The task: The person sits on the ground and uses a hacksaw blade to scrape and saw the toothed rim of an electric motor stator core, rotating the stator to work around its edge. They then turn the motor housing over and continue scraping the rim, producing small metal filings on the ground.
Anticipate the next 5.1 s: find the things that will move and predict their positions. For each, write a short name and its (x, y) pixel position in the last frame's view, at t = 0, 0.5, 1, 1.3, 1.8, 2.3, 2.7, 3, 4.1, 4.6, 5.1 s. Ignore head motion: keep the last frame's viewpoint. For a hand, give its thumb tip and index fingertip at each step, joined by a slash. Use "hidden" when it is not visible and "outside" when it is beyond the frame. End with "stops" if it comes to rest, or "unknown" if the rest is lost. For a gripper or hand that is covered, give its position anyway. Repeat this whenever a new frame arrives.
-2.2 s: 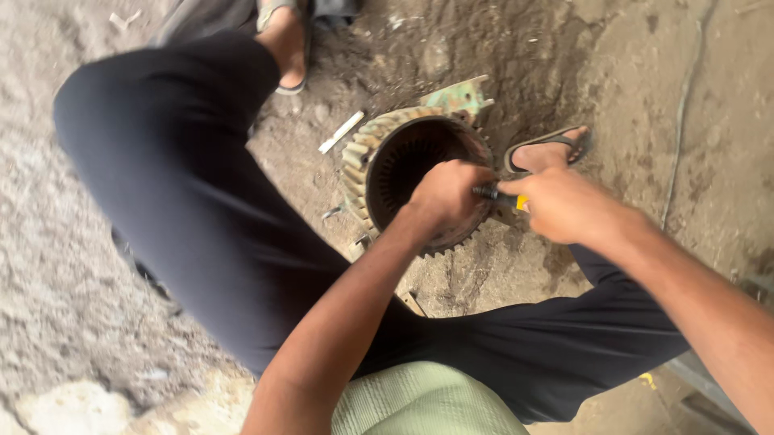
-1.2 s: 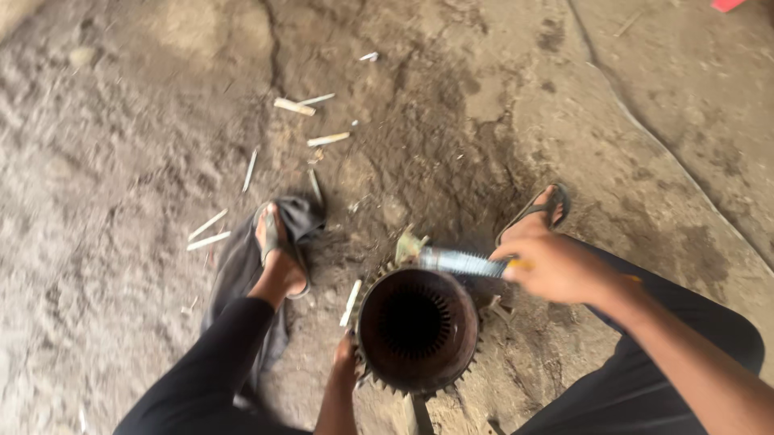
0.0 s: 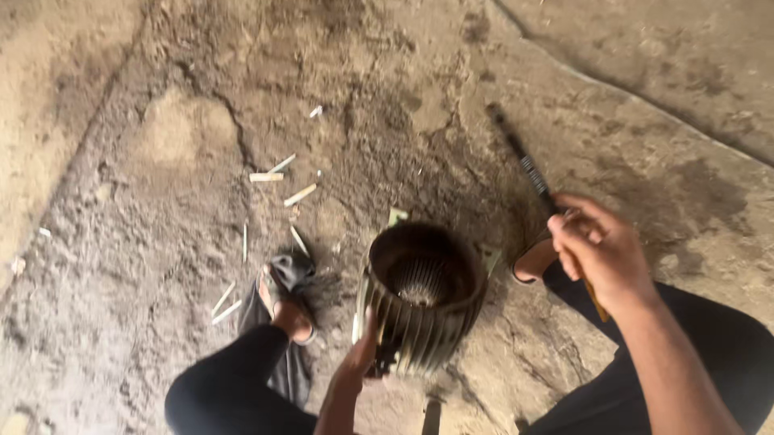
green finned motor stator housing: (423, 296) (448, 231) stops
black and yellow hacksaw blade: (548, 205) (572, 205) (537, 273) hidden hidden hidden hidden hidden (480, 312) (458, 288) (487, 269)
left hand: (361, 305)/(376, 319) (318, 195)/(342, 196) (273, 249)/(300, 244) (245, 252)/(274, 236) (238, 247)/(266, 228) (236, 256)/(268, 236) stops
right hand: (553, 224)/(548, 201) (573, 209)/(566, 202) (498, 231)/(488, 221) (463, 335)/(462, 326) (454, 287)/(460, 290) (464, 305)/(469, 306) (451, 311)/(454, 309) (460, 316)/(463, 316) (467, 311)/(470, 313) (448, 305)/(452, 310) (442, 325)/(452, 333)

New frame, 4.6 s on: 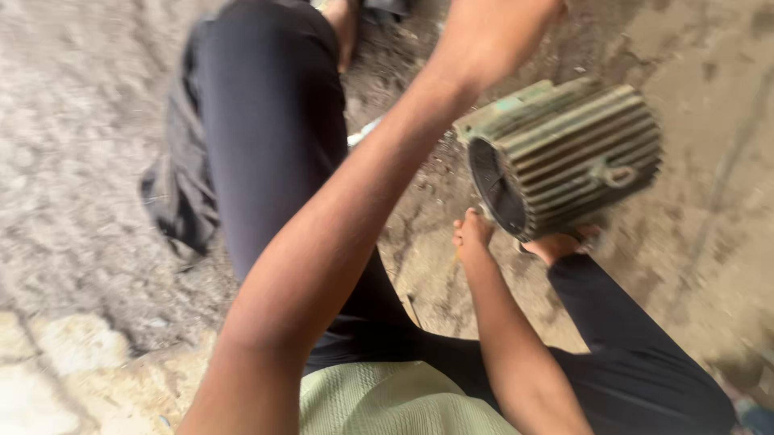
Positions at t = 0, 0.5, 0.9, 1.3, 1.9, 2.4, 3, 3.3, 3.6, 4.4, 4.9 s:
green finned motor stator housing: (562, 161) (562, 161) (562, 161) (562, 161) (527, 174) (511, 180) (502, 179) (472, 199) (463, 210) (557, 117) (561, 123)
black and yellow hacksaw blade: (493, 197) (536, 213) (573, 228) (616, 244) (537, 238) (469, 251) hidden hidden hidden (600, 277) (631, 146)
right hand: (470, 197)/(466, 203) (445, 203)/(441, 214) (468, 219)/(472, 209) (611, 230)/(588, 223) (539, 222)/(529, 217) (518, 223)/(509, 213) (553, 210)/(538, 205) (553, 220)/(536, 218) (517, 238)/(500, 238) (626, 220)/(624, 213) (638, 183)/(635, 158)

